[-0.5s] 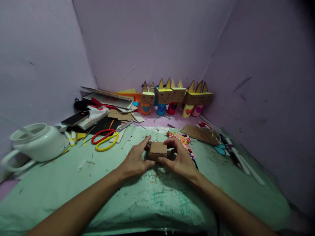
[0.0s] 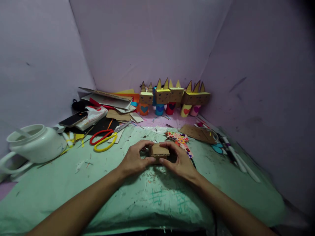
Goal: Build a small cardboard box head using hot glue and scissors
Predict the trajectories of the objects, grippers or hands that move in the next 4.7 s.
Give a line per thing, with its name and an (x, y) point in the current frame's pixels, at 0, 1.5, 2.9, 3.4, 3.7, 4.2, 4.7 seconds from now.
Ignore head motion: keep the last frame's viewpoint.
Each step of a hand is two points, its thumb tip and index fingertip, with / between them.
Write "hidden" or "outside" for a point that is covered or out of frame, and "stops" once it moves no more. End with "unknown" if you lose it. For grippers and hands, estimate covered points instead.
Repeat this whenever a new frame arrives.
left hand: (155, 159)/(155, 145) (154, 158)/(159, 153) (155, 159)/(157, 158) (153, 158)/(159, 153) (153, 159)/(157, 154) (154, 159)/(156, 157) (154, 158)/(156, 157)
right hand: (161, 159)/(160, 147) (161, 160)/(157, 150) (161, 161)/(163, 158) stops

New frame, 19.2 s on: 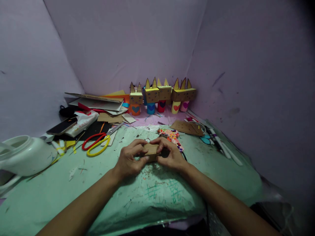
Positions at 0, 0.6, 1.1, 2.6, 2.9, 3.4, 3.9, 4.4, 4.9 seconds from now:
small cardboard box: (151, 152) (151, 152) (151, 152) (151, 151) (150, 149) (144, 147) stops
left hand: (147, 157)/(146, 157) (147, 157)/(146, 157) (146, 158)/(146, 156) (149, 160)/(147, 143) (149, 156)/(147, 144) (142, 147)/(142, 139) (142, 145)/(141, 141) stops
right hand: (157, 158)/(160, 154) (157, 158)/(160, 154) (157, 158)/(160, 154) (155, 159)/(160, 154) (153, 154)/(158, 149) (145, 146)/(146, 141) (144, 145)/(144, 141) (144, 143)/(144, 139) (145, 145)/(146, 142)

